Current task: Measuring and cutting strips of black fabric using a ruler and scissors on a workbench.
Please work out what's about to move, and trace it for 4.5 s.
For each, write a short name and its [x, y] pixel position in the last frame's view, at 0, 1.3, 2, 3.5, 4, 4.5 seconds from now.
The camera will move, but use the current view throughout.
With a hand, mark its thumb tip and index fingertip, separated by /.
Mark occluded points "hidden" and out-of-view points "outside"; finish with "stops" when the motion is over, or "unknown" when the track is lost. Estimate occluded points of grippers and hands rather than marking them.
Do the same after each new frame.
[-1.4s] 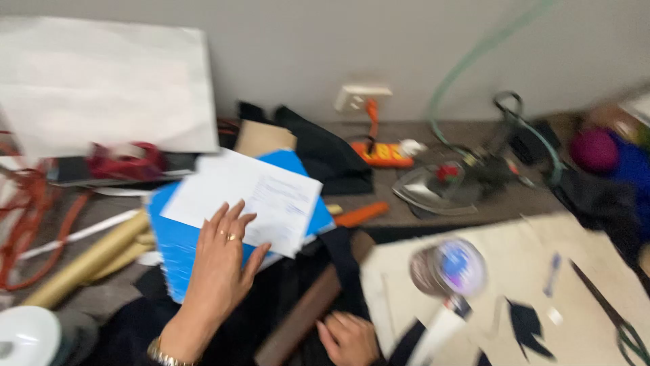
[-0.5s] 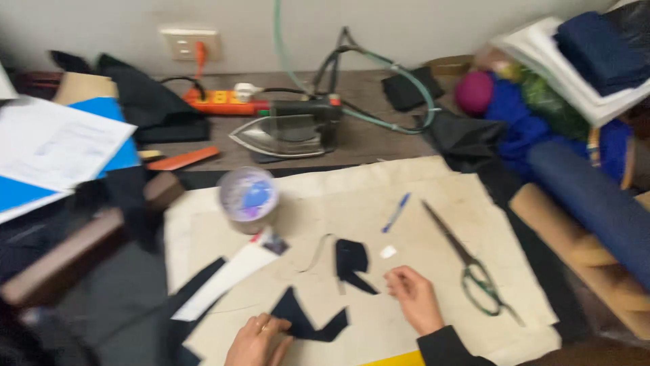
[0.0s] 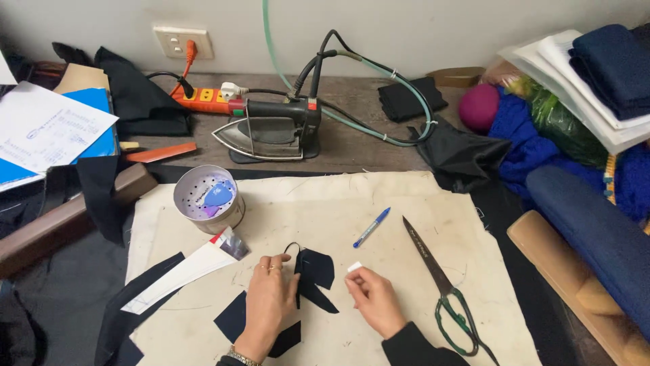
black fabric scrap with thin tail: [314, 274] [364, 289] [369, 299] [287, 250] stops
tapered black fabric piece: [242, 323] [242, 323] [242, 323] [279, 311] stops
left hand: [297, 277]/[288, 260] [301, 275]/[298, 277] [312, 291]/[309, 290] [232, 325]/[247, 315] [252, 315]/[258, 288] [250, 316]/[253, 285]
right hand: [347, 282]/[346, 284] [418, 288]/[408, 287] [415, 302]/[409, 294] [345, 330]/[328, 335] [338, 319]/[324, 321] [337, 320]/[325, 322]

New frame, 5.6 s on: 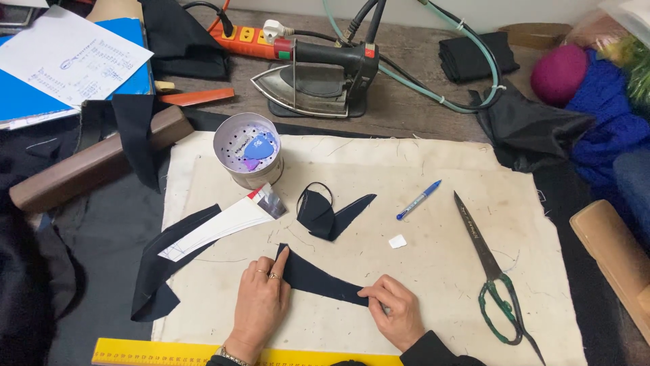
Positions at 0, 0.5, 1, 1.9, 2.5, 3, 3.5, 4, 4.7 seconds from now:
white curved paper pattern: [225, 221] [225, 221] [225, 221] [225, 221] [225, 221] [225, 221] [236, 219] [91, 246] [84, 262]
black fabric scrap with thin tail: [326, 216] [326, 216] [326, 216] [326, 216] [335, 215] [332, 213] [332, 213] [327, 200] [323, 198]
tapered black fabric piece: [314, 279] [315, 277] [314, 277] [316, 279] [331, 281] [323, 274] [314, 272] [313, 271] [297, 254]
wide black fabric strip with rounded corner: [156, 256] [156, 256] [156, 256] [156, 256] [156, 256] [156, 256] [156, 256] [156, 256] [188, 240]
left hand: [283, 277]/[285, 247] [283, 278]/[285, 247] [282, 280]/[287, 253] [281, 275]/[284, 253] [309, 222]/[322, 206] [297, 238]/[292, 210] [220, 226]/[219, 225] [70, 275]/[42, 262] [186, 236]/[179, 228]
right hand: [373, 294]/[360, 295] [374, 293]/[361, 294] [374, 292]/[361, 294] [379, 285]/[366, 284] [381, 279]/[367, 281] [382, 275]/[367, 278] [379, 277]/[367, 279] [334, 190]/[320, 183] [332, 224]/[337, 233]

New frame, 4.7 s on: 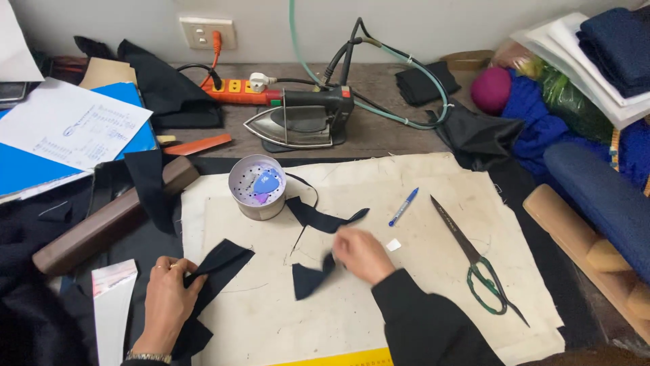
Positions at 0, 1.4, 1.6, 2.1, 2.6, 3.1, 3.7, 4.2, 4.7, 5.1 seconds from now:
yellow ruler: [340, 360] [340, 360] [340, 360] outside outside outside outside outside stops
white tailor's chalk: [393, 245] [393, 245] [393, 245] [393, 247] [362, 256] [318, 285] [315, 295] stops
tapered black fabric piece: [311, 277] [300, 262] stops
wide black fabric strip with rounded corner: [210, 282] [363, 295] [357, 300] stops
left hand: [204, 279]/[195, 273] [315, 310]/[300, 299] [305, 328]/[294, 321] outside outside outside outside stops
right hand: [338, 244]/[344, 251] [422, 289]/[428, 290] [431, 278]/[439, 283] [394, 250]/[397, 244] [361, 262]/[358, 259] [321, 287]/[313, 286] [316, 294]/[310, 293] [315, 292]/[311, 291] stops

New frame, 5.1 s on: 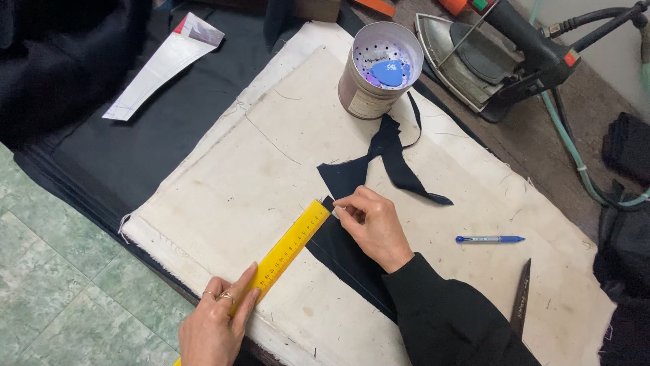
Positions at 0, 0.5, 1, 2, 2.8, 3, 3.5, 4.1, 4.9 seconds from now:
yellow ruler: [238, 301] [245, 314] [317, 354] [323, 362] [307, 331] [173, 250] [331, 236] [360, 231] [320, 217]
white tailor's chalk: [337, 211] [372, 228] [419, 270] [413, 276] [424, 288] [419, 356] [419, 328] [450, 361] [445, 345]
left hand: [254, 294]/[252, 264] [253, 306]/[252, 273] [309, 354]/[317, 324] [315, 358]/[322, 328] [295, 336]/[296, 295] [142, 207]/[180, 234] [284, 216]/[276, 237] [308, 205]/[332, 181] [277, 213]/[309, 203]
right hand: [338, 209]/[334, 208] [374, 226]/[369, 224] [422, 272]/[418, 266] [417, 275]/[412, 273] [432, 287]/[429, 292] [436, 354]/[433, 357] [434, 328]/[434, 334] outside [460, 350]/[453, 353]

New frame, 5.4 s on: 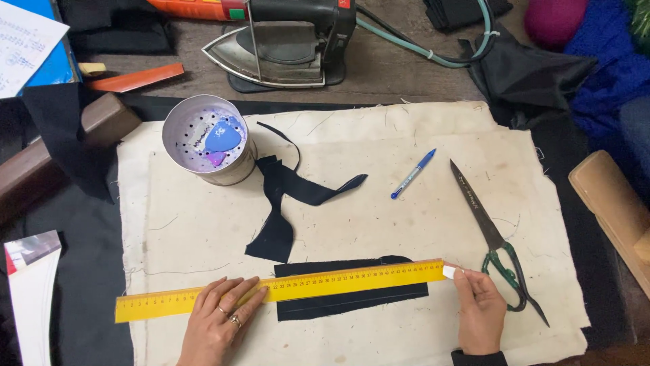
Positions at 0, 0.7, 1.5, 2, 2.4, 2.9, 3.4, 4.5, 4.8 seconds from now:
yellow ruler: [281, 289] [280, 288] [274, 288] [281, 287] [279, 287] [282, 286] [240, 301] outside outside
green-handled tailor's scissors: [494, 242] [494, 242] [494, 242] [494, 242] [494, 242] [494, 242] [501, 248] [538, 296] [535, 306]
white tailor's chalk: [449, 271] [447, 271] [389, 258] [278, 271] [369, 261] [430, 217] stops
left hand: [248, 315]/[267, 286] [249, 317]/[267, 285] [293, 320]/[287, 295] [335, 314]/[320, 297] [337, 309]/[354, 280] [278, 298]/[273, 272] [215, 336]/[206, 336] [388, 324]/[395, 323] [416, 298]/[424, 302]
right hand: [459, 272]/[457, 276] [457, 271]/[454, 277] [398, 261]/[397, 258] [275, 273]/[277, 274] [367, 263]/[373, 268] [469, 234]/[469, 215] [502, 281]/[505, 238] [535, 289]/[539, 292] [532, 295]/[533, 301]

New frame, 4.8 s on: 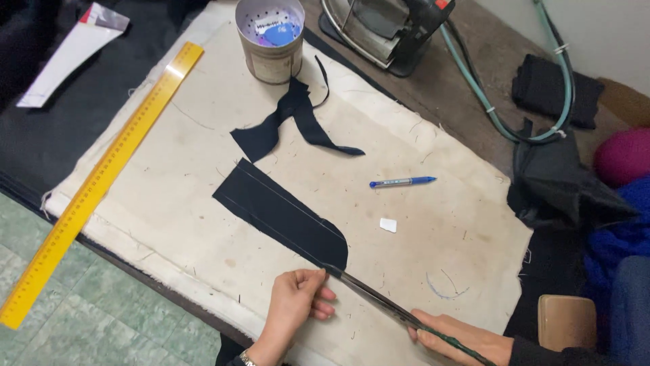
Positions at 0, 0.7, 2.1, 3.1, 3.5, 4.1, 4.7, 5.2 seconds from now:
green-handled tailor's scissors: [404, 316] [404, 315] [380, 307] [359, 291] [353, 288] [339, 277] [323, 266] [302, 256]
left hand: [323, 270]/[328, 280] [327, 271]/[330, 278] [329, 275]/[331, 279] [332, 275]/[333, 280] [332, 274]/[332, 280] [332, 274]/[333, 280] [330, 275]/[337, 280] [327, 283]/[337, 288]
right hand: [416, 333]/[415, 345] [409, 335]/[403, 321] [379, 315]/[396, 327] [357, 300]/[382, 310] [354, 297]/[379, 306] [341, 286]/[358, 300] [323, 272]/[349, 288] [308, 260]/[339, 273]

